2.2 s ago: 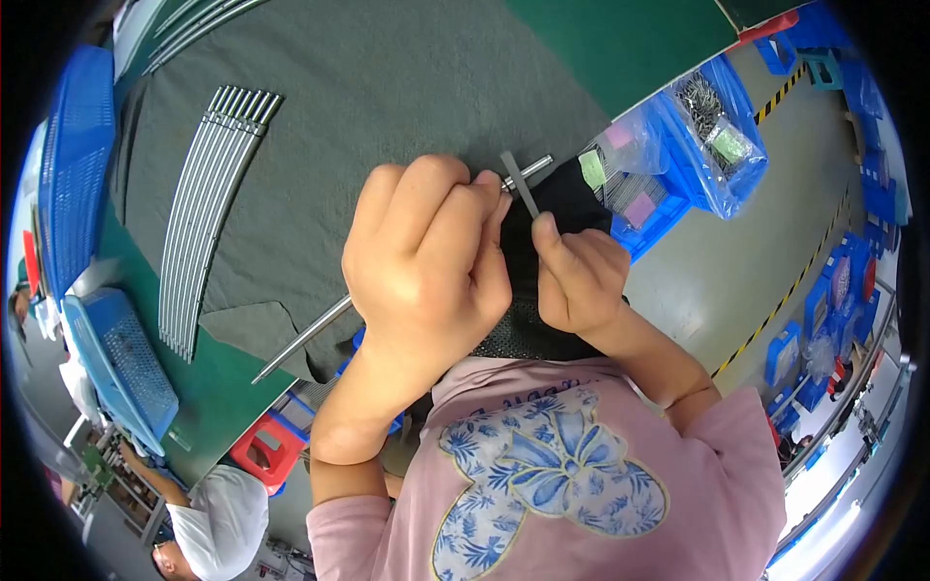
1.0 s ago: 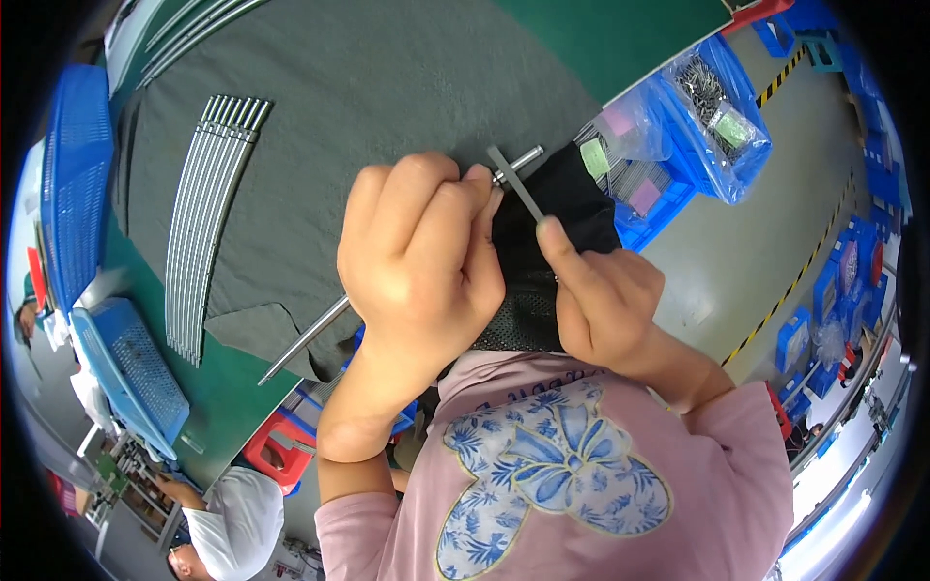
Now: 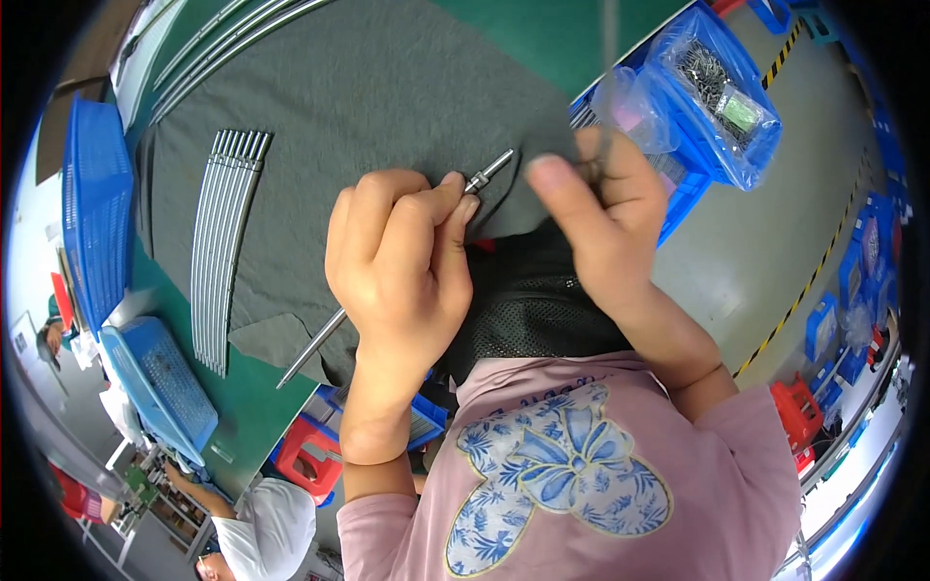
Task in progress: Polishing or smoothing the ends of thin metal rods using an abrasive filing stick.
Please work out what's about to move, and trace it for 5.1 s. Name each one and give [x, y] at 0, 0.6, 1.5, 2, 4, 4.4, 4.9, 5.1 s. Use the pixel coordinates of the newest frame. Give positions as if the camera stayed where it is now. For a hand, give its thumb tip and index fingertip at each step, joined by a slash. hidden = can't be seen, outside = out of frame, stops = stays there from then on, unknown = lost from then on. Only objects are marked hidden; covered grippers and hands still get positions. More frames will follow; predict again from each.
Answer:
thin steel rod with collar: [395, 261] [391, 259] [408, 281] [400, 197] hidden [390, 268] stops
flat gray abrasive filing stick: [609, 80] [647, 97] [637, 106] [669, 10] [510, 164] [496, 150] [517, 172] [477, 126]
left hand: [459, 201]/[454, 192] [459, 193]/[452, 189] [480, 235]/[469, 219] [525, 158]/[508, 144] unknown
right hand: [536, 152]/[557, 179] [571, 151]/[596, 151] [592, 164]/[595, 172] [652, 45]/[651, 11] [601, 259]/[541, 205] [592, 238]/[529, 188] [567, 259]/[524, 208] [544, 235]/[498, 179]

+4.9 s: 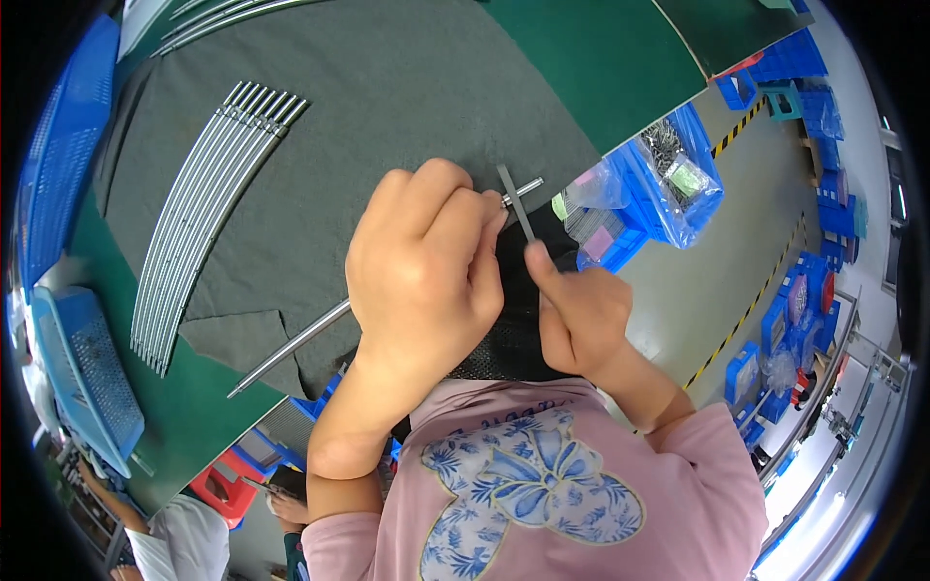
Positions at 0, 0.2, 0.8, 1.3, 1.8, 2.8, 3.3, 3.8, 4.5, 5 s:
thin steel rod with collar: [388, 277] [385, 278] [389, 271] [381, 259] [383, 264] [388, 269] stops
flat gray abrasive filing stick: [517, 205] [492, 154] [477, 156] [536, 213] [522, 220] [499, 194] [486, 171] [507, 218] [484, 177] [508, 219]
left hand: [484, 219]/[483, 214] [475, 220]/[478, 215] [473, 216]/[472, 214] [457, 207]/[461, 192] [455, 221]/[462, 207] [468, 221]/[474, 212] stops
right hand: [546, 290]/[525, 237] [529, 266]/[506, 208] [529, 258]/[498, 207] [559, 290]/[551, 249] [563, 297]/[547, 254] [552, 298]/[520, 238] [540, 274]/[513, 214] [533, 293]/[520, 248] [552, 278]/[521, 218] [548, 295]/[524, 251]

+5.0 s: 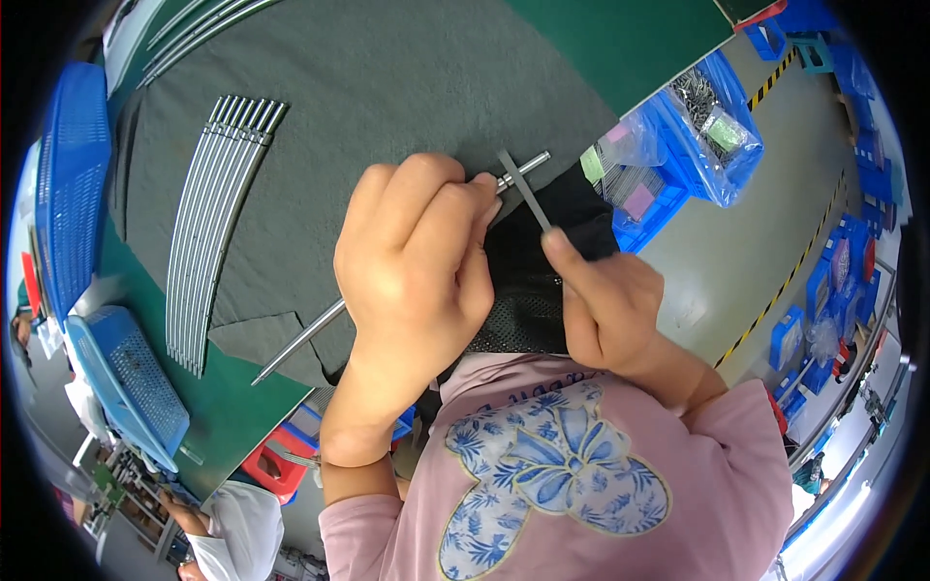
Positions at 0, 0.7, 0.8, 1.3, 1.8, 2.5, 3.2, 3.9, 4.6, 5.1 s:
thin steel rod with collar: [400, 259] [399, 256] [400, 256] [399, 254] [395, 247] [391, 248] [207, 527] [354, 305] [397, 276] [399, 270]
flat gray abrasive filing stick: [526, 192] [500, 168] [459, 106] [521, 209] [608, 109] [550, 106] [470, 184] [592, 100] [577, 137] [542, 218]
left hand: [475, 205]/[480, 192] [467, 204]/[472, 194] [471, 210]/[475, 197] [470, 200]/[469, 200] [460, 198]/[460, 189] [461, 190]/[463, 186] unknown
right hand: [576, 269]/[543, 227] [542, 249]/[513, 202] [522, 218]/[490, 161] [558, 267]/[540, 230] [574, 164]/[569, 134] [529, 129]/[565, 156] [457, 252]/[447, 304] [524, 160]/[525, 227] [611, 212]/[597, 195] [592, 273]/[564, 226]

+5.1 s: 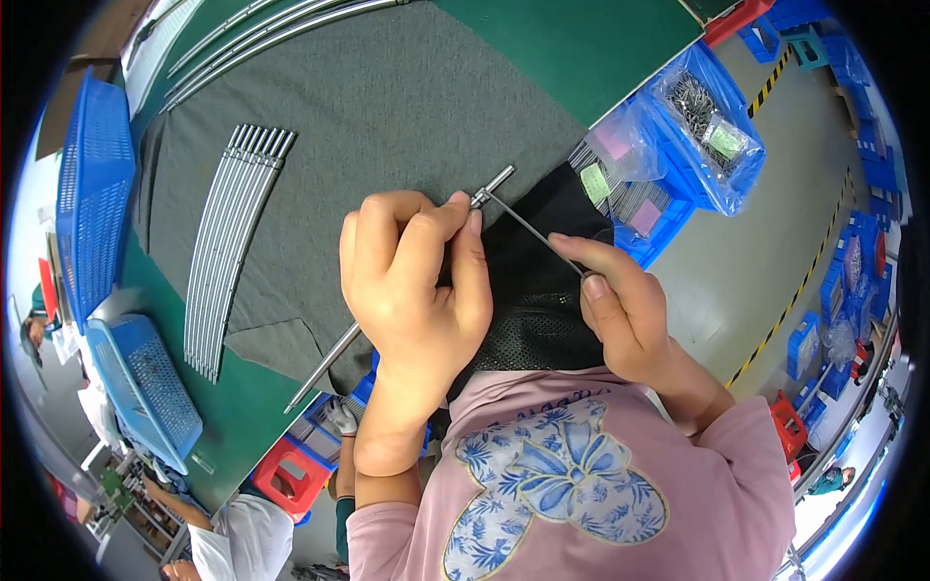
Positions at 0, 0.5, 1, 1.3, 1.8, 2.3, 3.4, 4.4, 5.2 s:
flat gray abrasive filing stick: [535, 232] [529, 227] [527, 220] [528, 219] [527, 225] [477, 168] [494, 188] [456, 150] [496, 198]
right hand: [586, 283]/[555, 239] [592, 284]/[558, 235] [594, 290]/[560, 242] [591, 297]/[555, 244] [601, 305]/[551, 250] [562, 272]/[505, 207] [557, 263]/[520, 219] [527, 243]/[485, 191] [572, 276]/[531, 232]

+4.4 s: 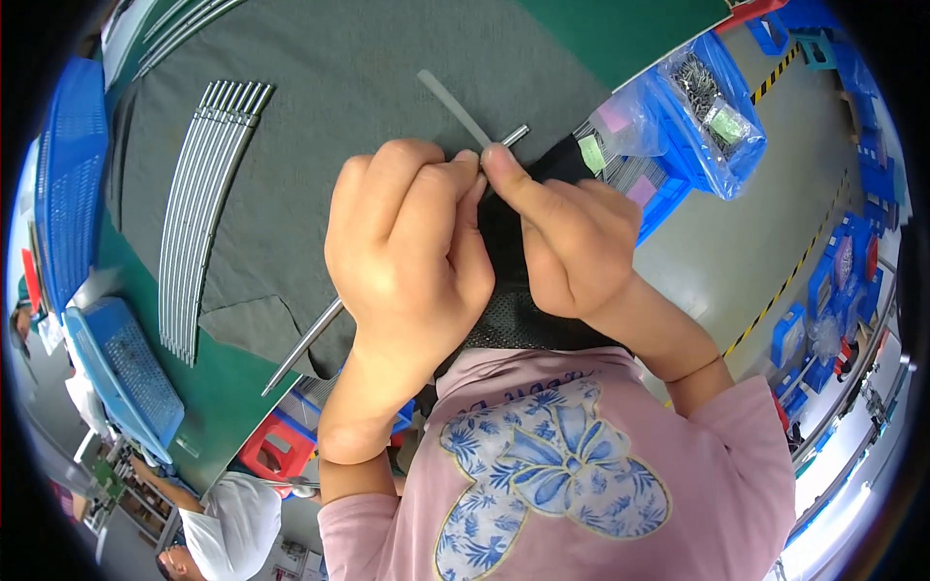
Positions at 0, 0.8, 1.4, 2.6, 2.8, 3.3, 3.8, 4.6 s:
flat gray abrasive filing stick: [456, 109] [498, 163] [507, 185] [598, 45] [642, 92] [514, 83] [495, 91] [493, 165]
left hand: [465, 185]/[468, 170] [462, 182]/[470, 170] [457, 185]/[461, 178] [457, 187]/[462, 180] [462, 190]/[462, 180] [456, 190]/[454, 176] [453, 213]/[453, 193] [453, 186]/[455, 171]
right hand: [530, 214]/[488, 154] [576, 251]/[536, 201] [575, 268]/[536, 216] [554, 112]/[585, 116] [606, 157]/[627, 123] [544, 151]/[540, 102] [544, 153]/[538, 102] [566, 251]/[537, 193]

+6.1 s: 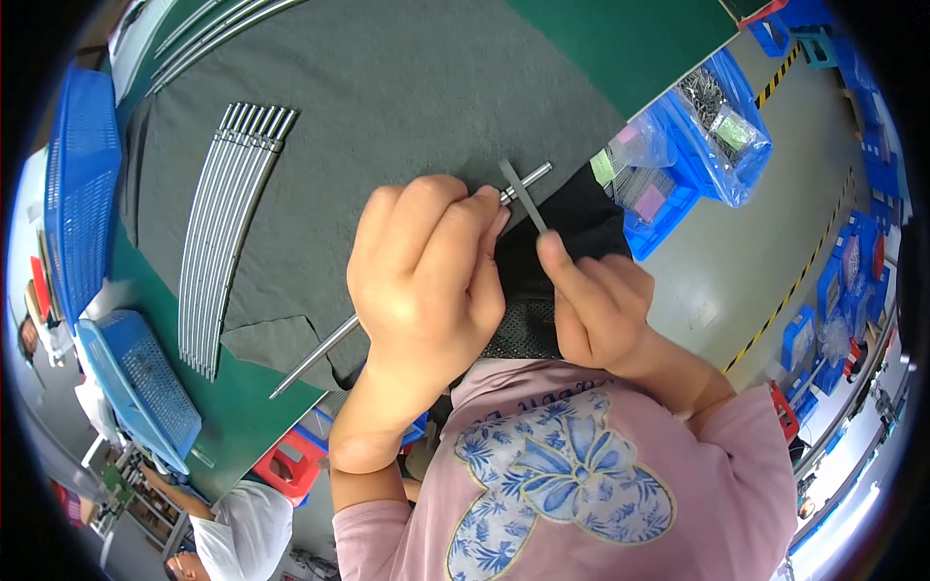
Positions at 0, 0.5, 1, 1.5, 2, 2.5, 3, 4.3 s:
flat gray abrasive filing stick: [525, 198] [475, 130] [520, 176] [527, 186] [466, 130] [535, 201] [471, 132] [521, 216]
right hand: [560, 276]/[530, 221] [557, 241]/[522, 188] [607, 274]/[557, 216] [553, 254]/[528, 203] [578, 250]/[529, 184] [553, 257]/[535, 208] [562, 253]/[519, 185] [567, 275]/[548, 243]

